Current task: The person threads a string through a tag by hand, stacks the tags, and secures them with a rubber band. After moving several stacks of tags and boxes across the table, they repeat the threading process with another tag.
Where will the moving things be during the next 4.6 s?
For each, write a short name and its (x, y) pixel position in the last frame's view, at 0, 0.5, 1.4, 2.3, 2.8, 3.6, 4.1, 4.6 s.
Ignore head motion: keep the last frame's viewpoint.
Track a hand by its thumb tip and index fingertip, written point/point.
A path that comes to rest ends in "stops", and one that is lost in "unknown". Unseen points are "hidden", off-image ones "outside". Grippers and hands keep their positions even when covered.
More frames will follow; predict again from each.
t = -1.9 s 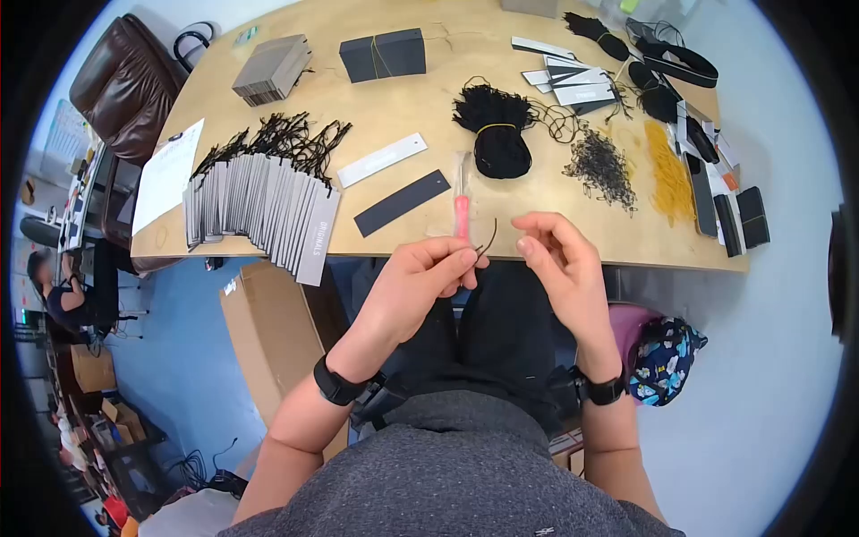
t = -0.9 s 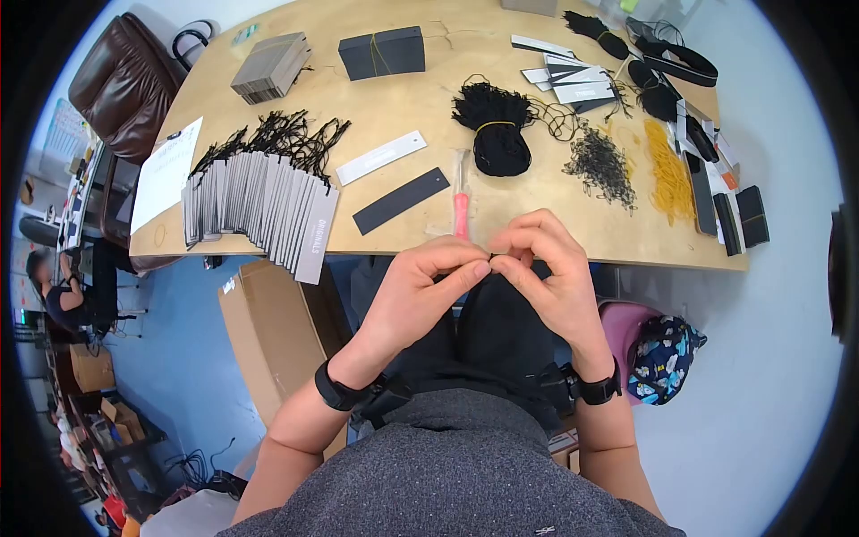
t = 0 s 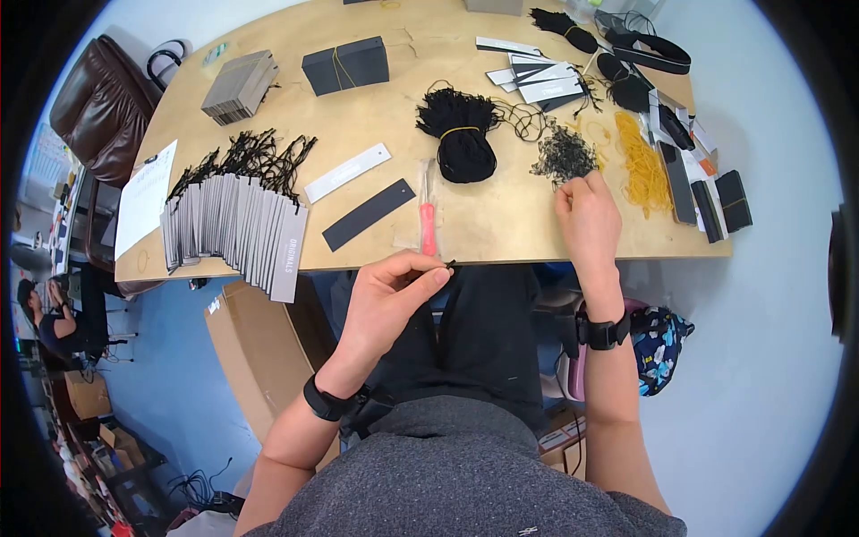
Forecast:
black string loop: (450, 267) (448, 265) (448, 271) (445, 284) (442, 295) (439, 282) (449, 295) (452, 289)
small black safety pin: (565, 179) (463, 263) (452, 273) (445, 286) hidden hidden hidden hidden
left hand: (443, 276)/(447, 271) (438, 274)/(444, 267) (433, 273)/(443, 270) (435, 285)/(440, 279) (430, 291)/(439, 291) (429, 279)/(436, 274) (432, 294)/(449, 287) (426, 289)/(445, 284)
right hand: (563, 193)/(568, 195) (474, 259)/(469, 277) (466, 284)/(468, 272) (452, 293)/(460, 279) (459, 302)/(449, 286) (449, 289)/(454, 282) (465, 297)/(473, 287) (467, 297)/(473, 284)

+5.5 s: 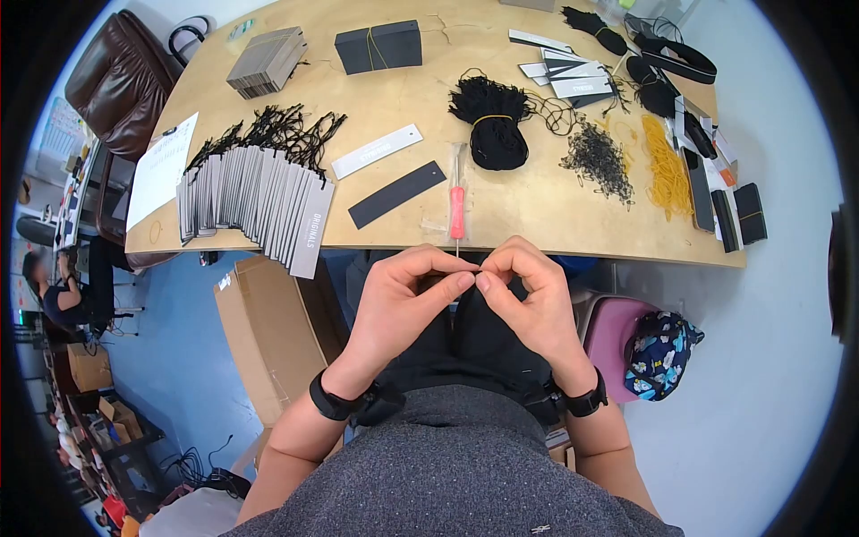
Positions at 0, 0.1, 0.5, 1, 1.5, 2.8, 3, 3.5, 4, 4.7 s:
black string loop: (476, 274) (474, 271) (471, 272) (470, 272) (467, 266) (486, 262) (488, 236) (496, 231) (514, 247) (525, 251)
light grey paper tag: (377, 150) (377, 150) (377, 150) (377, 150) (377, 150) (377, 150) (377, 150) (377, 150) (416, 174) (436, 282)
black paper tag: (396, 195) (396, 195) (396, 195) (396, 195) (396, 195) (396, 195) (396, 195) (396, 195) (432, 182) hidden
small black safety pin: hidden hidden hidden hidden hidden hidden hidden (501, 212) (515, 228) (523, 234)
left hand: (466, 277)/(470, 268) (463, 274)/(465, 269) (463, 273)/(465, 273) (464, 273)/(460, 266) (457, 265)/(459, 265) (441, 270)/(443, 265) (430, 250)/(431, 245) (414, 178)/(412, 148) (418, 184)/(405, 168) (438, 297)/(441, 266)
right hand: (480, 279)/(487, 277) (479, 280)/(485, 277) (486, 279)/(484, 263) (481, 276)/(488, 270) (475, 275)/(486, 264) (528, 256)/(537, 251) (550, 238)/(550, 228) (496, 242)/(495, 239) (521, 260)/(521, 254) (531, 264)/(530, 259)

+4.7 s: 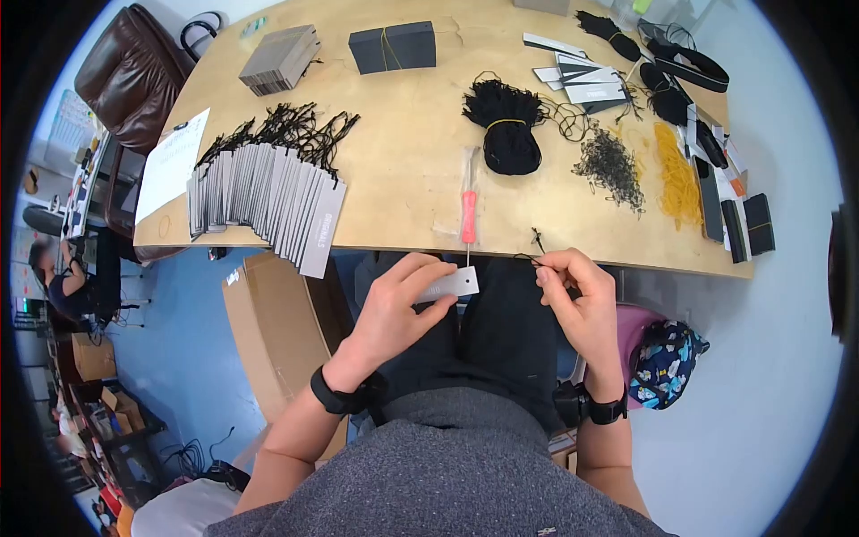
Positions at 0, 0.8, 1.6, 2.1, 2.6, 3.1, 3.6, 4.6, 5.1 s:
black string loop: (536, 258) (481, 283) (463, 305) (463, 309) (456, 320) (464, 292) (476, 292) (345, 131) hidden
light grey paper tag: (447, 286) (448, 276) (436, 315) (433, 319) (429, 308) (421, 298) (409, 311) hidden hidden
thick stack of strung grey tags: (298, 207) (298, 207) (298, 207) (298, 207) (298, 207) (298, 207) (298, 207) (281, 186) (299, 103)
left hand: (448, 301)/(452, 270) (454, 287)/(456, 265) (440, 322)/(456, 306) (435, 324)/(452, 308) (435, 320)/(446, 299) (429, 310)/(439, 286) (398, 323)/(430, 294) (328, 226)/(264, 183) (316, 151)/(293, 91)
right hand: (541, 271)/(541, 265) (486, 289)/(491, 288) (470, 297)/(468, 293) (473, 286)/(470, 304) (465, 329)/(465, 323) (471, 294)/(475, 289) (529, 281)/(533, 278) (332, 221)/(335, 190) (425, 199)/(407, 176)

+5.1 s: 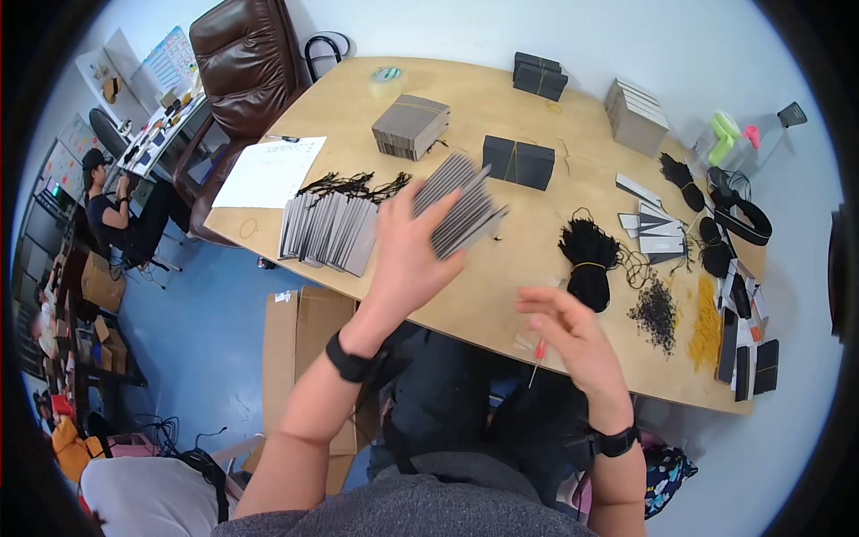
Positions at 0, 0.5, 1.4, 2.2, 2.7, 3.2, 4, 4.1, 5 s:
thick stack of strung grey tags: (455, 204) (473, 261) (466, 273) (465, 286) (492, 283) (547, 234) (479, 285) (481, 285) (485, 281)
thin bunch of strung grey tags: (360, 236) (360, 236) (360, 236) (370, 231) (461, 160) (461, 149) (471, 246) (471, 246) hidden
left hand: (454, 250)/(454, 192) (462, 312)/(470, 253) (468, 316)/(448, 253) (363, 263)/(360, 243) (439, 174)/(444, 153) (446, 179)/(443, 151) (472, 318)/(462, 256) (476, 331)/(459, 255) (478, 327)/(456, 256)
right hand: (533, 323)/(521, 299) (512, 299)/(539, 226) (465, 303)/(479, 231) (492, 319)/(475, 249) (518, 315)/(508, 247) (569, 283)/(567, 199) (496, 338)/(488, 249) (494, 339)/(492, 247) (517, 354)/(524, 300)

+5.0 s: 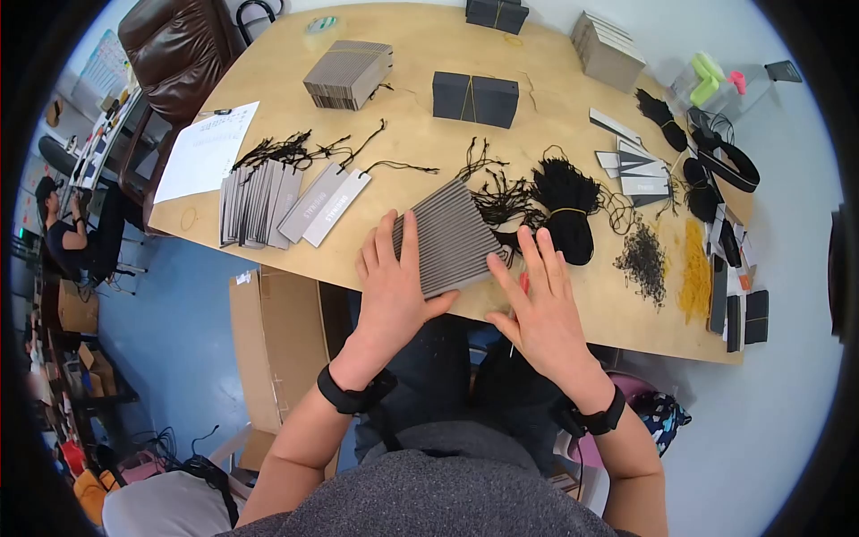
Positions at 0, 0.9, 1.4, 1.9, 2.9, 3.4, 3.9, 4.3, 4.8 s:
thick stack of strung grey tags: (447, 239) (450, 238) (449, 239) (444, 239) (445, 240) (444, 239) (450, 239) (427, 243) (430, 239)
single grey tag with black string: hidden hidden hidden hidden (429, 196) (427, 195) (411, 186) stops
right hand: (492, 320)/(495, 260) (485, 318)/(499, 264) (476, 313)/(495, 260) (457, 289)/(477, 216) (444, 248)/(464, 188) (442, 235)/(455, 182) (461, 164)/(457, 159) (439, 231)/(456, 184) (422, 253)/(456, 180)

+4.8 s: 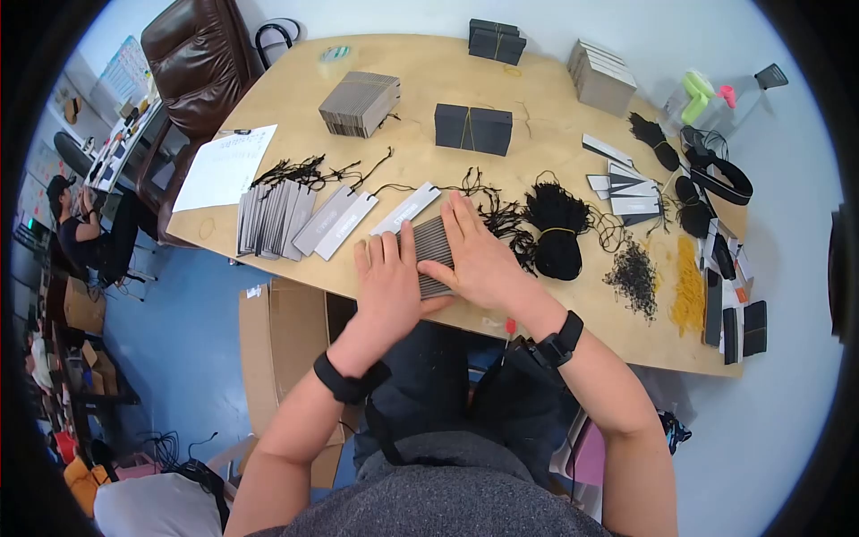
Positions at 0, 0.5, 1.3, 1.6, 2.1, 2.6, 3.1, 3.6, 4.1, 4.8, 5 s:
thick stack of strung grey tags: (429, 255) (439, 253) (489, 343) (482, 360) (474, 393) (552, 388) (503, 351) (458, 291) (493, 384) (345, 87) (359, 73)
yellow rubber band: hidden hidden hidden hidden (686, 260) (611, 319) (588, 336) (532, 346) (486, 352) (351, 76) (366, 67)
left hand: (443, 300)/(401, 225) (430, 302)/(397, 219) (498, 412)/(467, 293) (499, 424)/(482, 303) (473, 455)/(496, 325) (510, 456)/(588, 337) (481, 404)/(514, 300) (484, 378)/(448, 235) (462, 465)/(515, 327) (363, 100)/(328, 68) (372, 89)/(329, 64)
right hand: (422, 267)/(453, 202) (497, 332)/(528, 199) (509, 362)/(524, 305) (632, 361)/(642, 318) (678, 253)/(679, 252) (615, 324)/(612, 321) (625, 385)/(583, 355) (635, 366)/(692, 291) (554, 406)/(540, 322) (564, 337)/(568, 318) (543, 347)/(549, 327)

